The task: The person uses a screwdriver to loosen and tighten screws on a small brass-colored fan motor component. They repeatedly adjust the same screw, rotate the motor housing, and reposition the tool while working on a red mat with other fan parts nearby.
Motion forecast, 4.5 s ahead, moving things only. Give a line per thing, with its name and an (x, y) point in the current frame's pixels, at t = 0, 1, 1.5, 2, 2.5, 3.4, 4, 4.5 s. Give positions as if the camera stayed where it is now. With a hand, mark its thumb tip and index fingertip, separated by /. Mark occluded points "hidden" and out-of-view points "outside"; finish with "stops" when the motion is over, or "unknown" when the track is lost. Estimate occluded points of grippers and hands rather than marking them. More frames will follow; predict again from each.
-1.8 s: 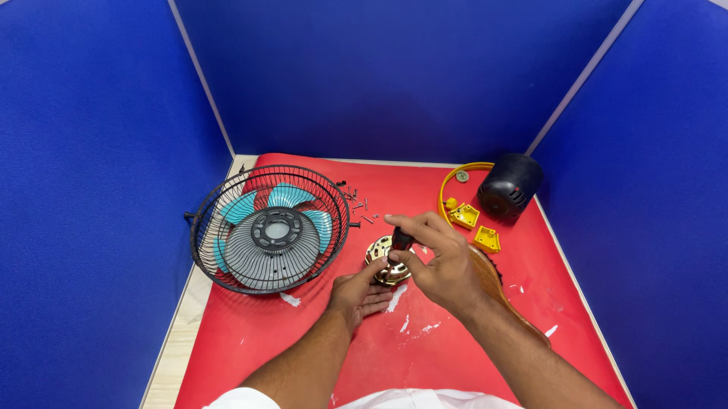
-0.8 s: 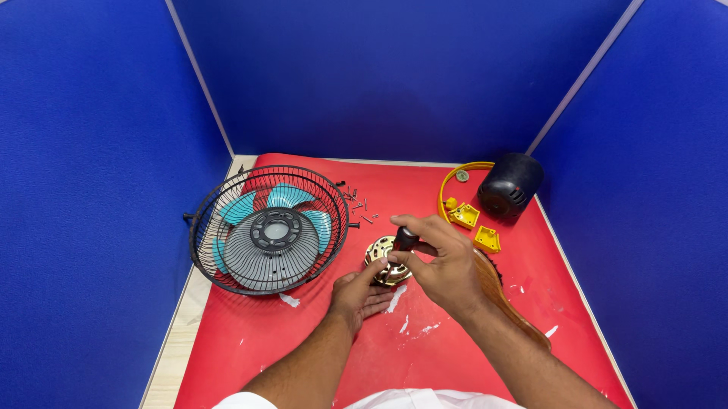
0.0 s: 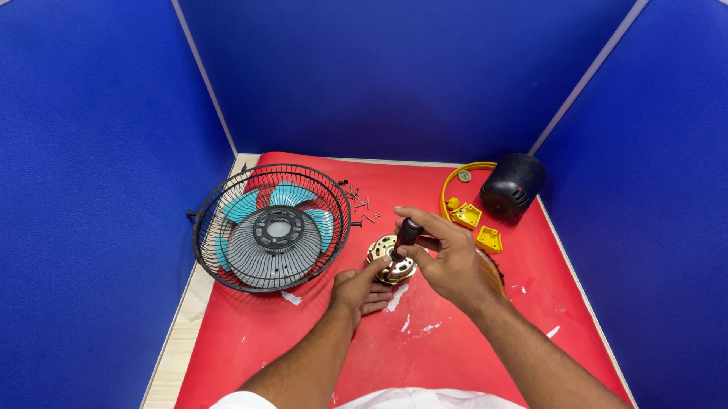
left hand: (387, 260)/(380, 275) (391, 258)/(382, 279) (394, 262)/(384, 250) (394, 259)/(386, 251) (384, 261)/(383, 251) (386, 256)/(381, 248) (390, 254)/(376, 252) (391, 256)/(373, 251)
right hand: (402, 248)/(397, 209) (403, 250)/(399, 212) (400, 255)/(387, 226) (400, 254)/(394, 230) (393, 253)/(395, 224) (392, 253)/(397, 230) (398, 254)/(401, 222) (405, 242)/(416, 202)

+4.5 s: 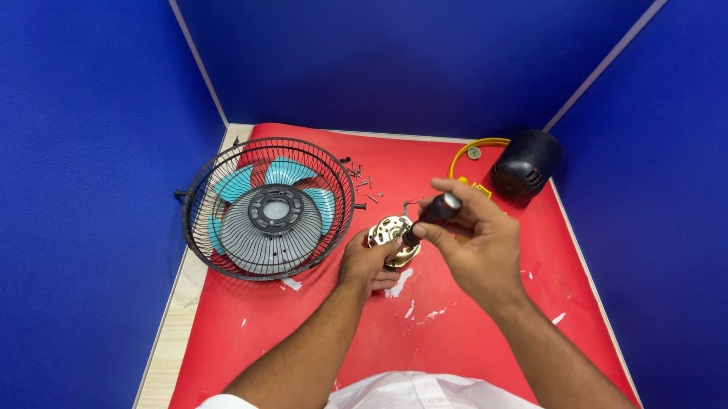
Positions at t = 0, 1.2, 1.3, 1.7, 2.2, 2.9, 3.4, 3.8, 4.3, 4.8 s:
black-handled screwdriver: (425, 222) (442, 248) stops
small silver screw: hidden hidden hidden hidden (382, 190) (416, 238) hidden hidden hidden hidden
left hand: (399, 238)/(380, 231) (373, 249)/(375, 254) (373, 247)/(374, 250) (374, 245)/(374, 247) (385, 258)/(375, 252) (388, 263)/(379, 250) (385, 264)/(382, 252) stops
right hand: (420, 227)/(433, 183) (407, 198)/(408, 190) (394, 193)/(395, 188) (377, 199)/(376, 193) (391, 190)/(390, 187) (424, 241)/(425, 221) (399, 264)/(389, 227) (397, 259)/(385, 230) (394, 260)/(389, 240) (395, 260)/(387, 243)

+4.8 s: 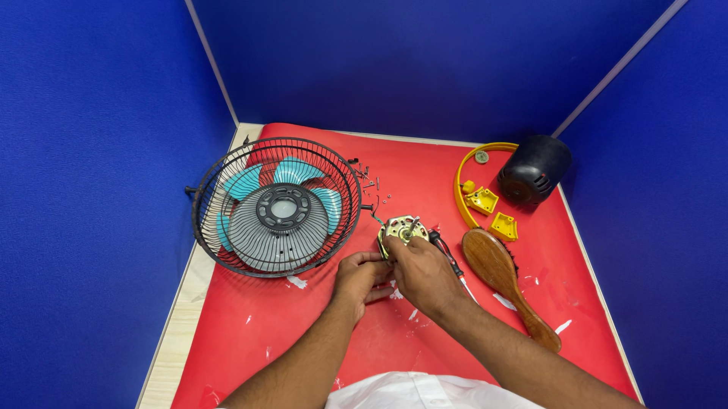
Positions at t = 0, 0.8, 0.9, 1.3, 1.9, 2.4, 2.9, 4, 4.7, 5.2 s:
tiny metal nut: hidden hidden hidden hidden (387, 202) (397, 229) (412, 264) hidden hidden hidden
left hand: (388, 263)/(386, 258) (390, 259)/(389, 260) (390, 261)/(388, 260) (390, 257)/(386, 259) (389, 254)/(382, 254) (388, 252)/(382, 254) (402, 265)/(407, 264) (381, 266)/(384, 272) (383, 260)/(387, 261) (383, 260)/(387, 261)
right hand: (399, 264)/(392, 247) (396, 260)/(389, 231) (408, 237)/(403, 212) (424, 184)/(421, 176) (390, 202)/(388, 196) (419, 194)/(421, 196) (417, 265)/(417, 259) (420, 260)/(429, 235) (418, 256)/(426, 222) (419, 257)/(427, 224)

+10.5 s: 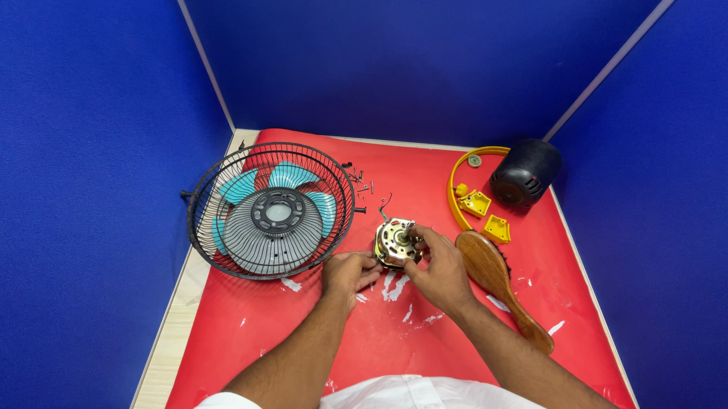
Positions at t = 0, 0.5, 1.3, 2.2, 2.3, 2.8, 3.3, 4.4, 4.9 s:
black-handled screwdriver: hidden hidden hidden (458, 252) (461, 233) (413, 212) (409, 215) (399, 218) (396, 218)
left hand: (369, 262)/(372, 255) (376, 235)/(375, 253) (386, 240)/(378, 257) stops
right hand: (408, 262)/(414, 231) (409, 262)/(413, 231) (410, 265)/(415, 232) (446, 225)/(447, 193) (457, 204)/(464, 169) (418, 203)/(429, 156) (408, 216)/(417, 174) (403, 214)/(403, 173) (396, 217)/(400, 176)

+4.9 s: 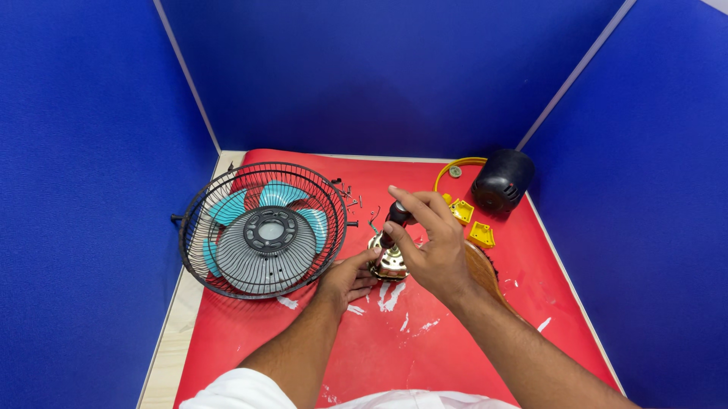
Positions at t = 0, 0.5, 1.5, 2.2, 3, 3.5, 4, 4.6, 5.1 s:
black-handled screwdriver: (391, 226) (391, 225) (396, 227) (395, 226) (400, 232) (398, 232) (393, 238) (391, 237) (383, 240)
right hand: (391, 225)/(393, 187) (386, 229)/(387, 190) (395, 234)/(394, 193) (389, 233)/(391, 197) (392, 238)/(393, 203) (394, 237)/(388, 203) (386, 244)/(380, 213) (392, 241)/(385, 208) (382, 248)/(373, 216)

